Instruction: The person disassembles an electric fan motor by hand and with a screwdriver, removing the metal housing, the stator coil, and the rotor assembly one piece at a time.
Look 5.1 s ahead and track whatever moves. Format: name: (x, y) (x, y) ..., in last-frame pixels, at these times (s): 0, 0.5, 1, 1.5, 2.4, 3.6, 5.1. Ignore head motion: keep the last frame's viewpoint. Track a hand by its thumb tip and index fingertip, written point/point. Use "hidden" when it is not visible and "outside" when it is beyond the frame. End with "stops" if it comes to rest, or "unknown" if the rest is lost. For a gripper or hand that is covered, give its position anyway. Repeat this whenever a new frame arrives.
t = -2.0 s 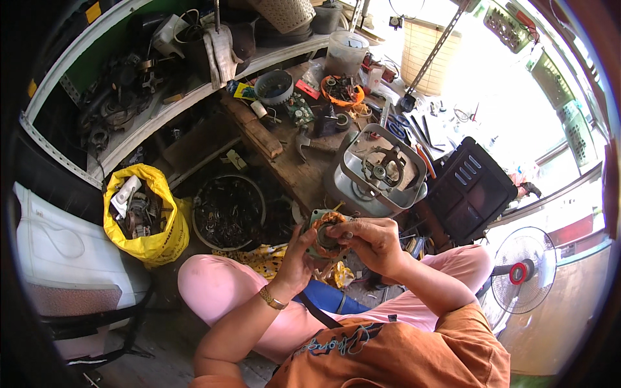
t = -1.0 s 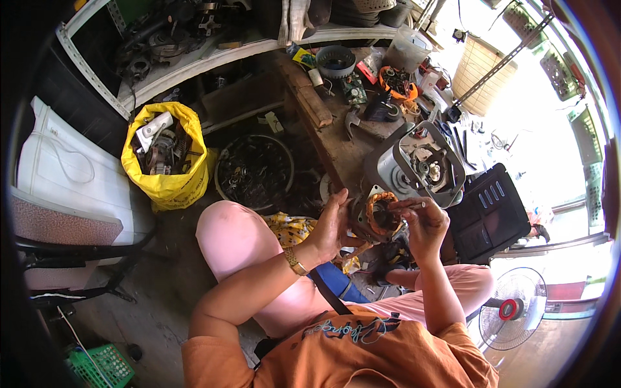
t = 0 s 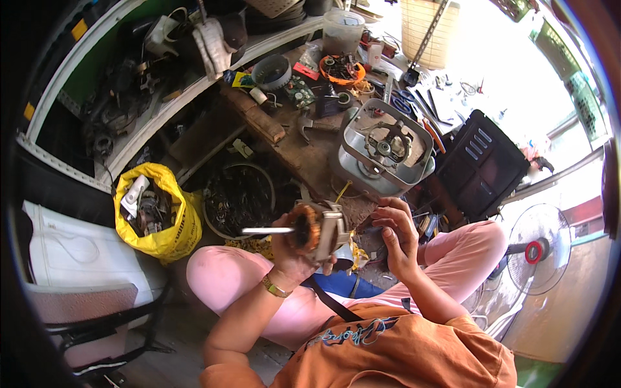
copper-wound stator in metal housing: (316, 231) (317, 226) (343, 222) (346, 226) (354, 214) (400, 190) (321, 218)
metal rotor with shaft: (299, 230) (279, 233) hidden hidden (436, 209) (460, 168) (508, 158)
yellow floral cloth: (262, 248) (262, 248) (262, 248) (262, 248) (262, 248) (262, 248) (324, 253)
left hand: (282, 212)/(325, 206) (264, 220)/(299, 199) (307, 213)/(320, 204) (323, 215)/(330, 208) (337, 214)/(327, 203) (317, 220)/(302, 213) (290, 263)/(282, 243)
right hand: (383, 228)/(378, 212) (380, 234)/(378, 219) (338, 243)/(337, 214) (349, 226)/(352, 217) (486, 187)/(480, 180) (488, 162)/(482, 160) (522, 175)/(520, 168)

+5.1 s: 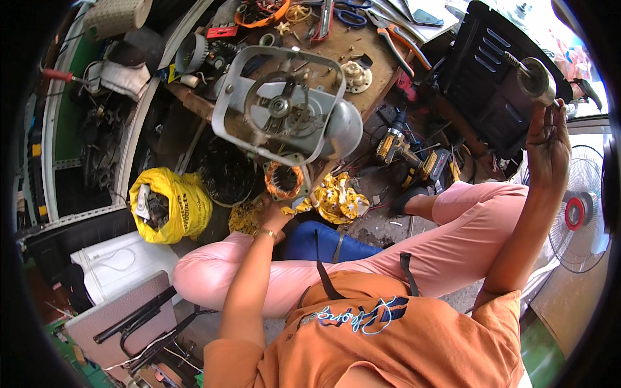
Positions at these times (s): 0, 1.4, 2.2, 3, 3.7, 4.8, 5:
metal rotor with shaft: (536, 80) (526, 76) (530, 62) (502, 56) (477, 34) (499, 91) (499, 92)
yellow floral cloth: (325, 201) (171, 250) (165, 284) (160, 221) stops
left hand: (289, 218)/(279, 199) (108, 294)/(108, 277) (106, 325)/(103, 312) (107, 187)/(90, 185) (211, 97)/(203, 81) (208, 69)/(197, 63) (221, 75)/(212, 67)
right hand: (561, 113)/(556, 100) (544, 99)/(538, 94) (543, 79)/(537, 74) (536, 82)/(529, 74) (528, 44)/(520, 36) (544, 78)/(536, 68) (544, 81)/(536, 71)

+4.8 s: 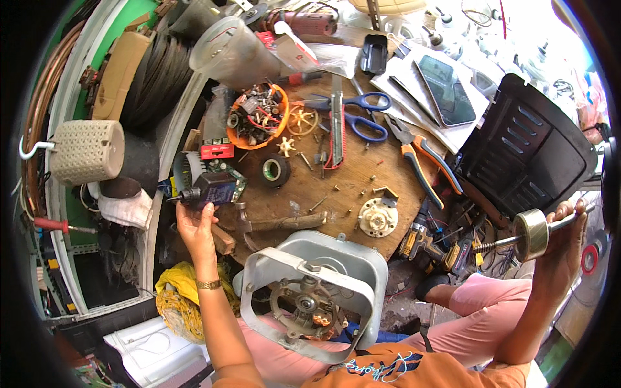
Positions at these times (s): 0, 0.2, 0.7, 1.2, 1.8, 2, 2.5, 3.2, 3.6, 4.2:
metal rotor with shaft: (531, 234) (531, 233) (529, 229) (526, 256) outside outside outside (377, 380) (319, 365) (308, 368)
small dark oil bottle: (213, 189) (230, 206) (245, 178) stops
left hand: (213, 204)/(199, 194) (229, 212)/(216, 200) (247, 192)/(232, 179) (205, 204)/(183, 187) outside outside/(395, 387) outside/(376, 382) (390, 384)/(385, 373) outside/(307, 354) outside/(293, 349)
right hand: (579, 219)/(575, 203) (578, 219)/(574, 204) (581, 219)/(577, 202) (590, 238)/(588, 217) outside outside outside/(399, 385) outside/(457, 381) (364, 367)/(364, 360) (345, 371)/(346, 361)

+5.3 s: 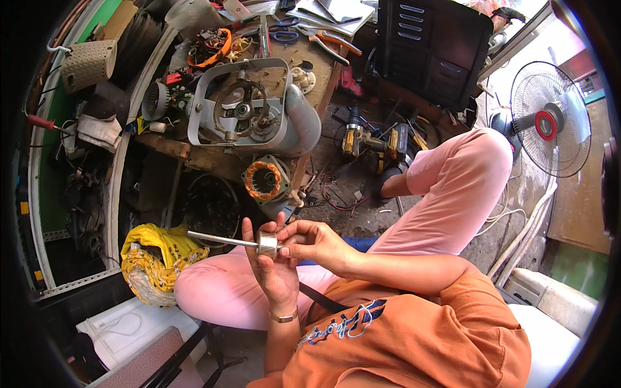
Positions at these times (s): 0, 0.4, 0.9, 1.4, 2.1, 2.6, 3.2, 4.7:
metal rotor with shaft: (268, 245) (262, 248) (145, 214) (115, 173) (117, 179) (110, 191) (109, 199) (125, 167)
round gray slotted plastic cover: (155, 101) (155, 101) (155, 101) (155, 101) (155, 101) (136, 87) (138, 112) (138, 112)
beige piece of sandpaper: hidden hidden hidden hidden hidden hidden (168, 76) (128, 115)
left hand: (260, 262)/(247, 219) (256, 265)/(244, 222) (131, 233)/(137, 184) (101, 187)/(108, 156) (106, 188)/(115, 159) (102, 202)/(105, 173) (100, 211)/(104, 183) (117, 169)/(122, 158)
right hand: (283, 248)/(282, 244) (279, 252)/(284, 255) (343, 123)/(338, 130) (266, 15)/(263, 15) (176, 65)/(166, 66) (157, 71)/(153, 70) (177, 77)/(162, 75) (132, 116)/(119, 94)

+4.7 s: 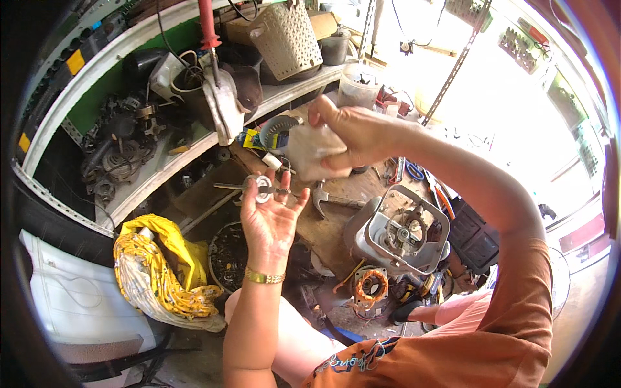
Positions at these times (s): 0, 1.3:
beige piece of sandpaper: (316, 151) (259, 212)
left hand: (248, 181)/(262, 175) (227, 189)/(247, 180)
right hand: (328, 162)/(318, 119) (275, 240)/(281, 230)

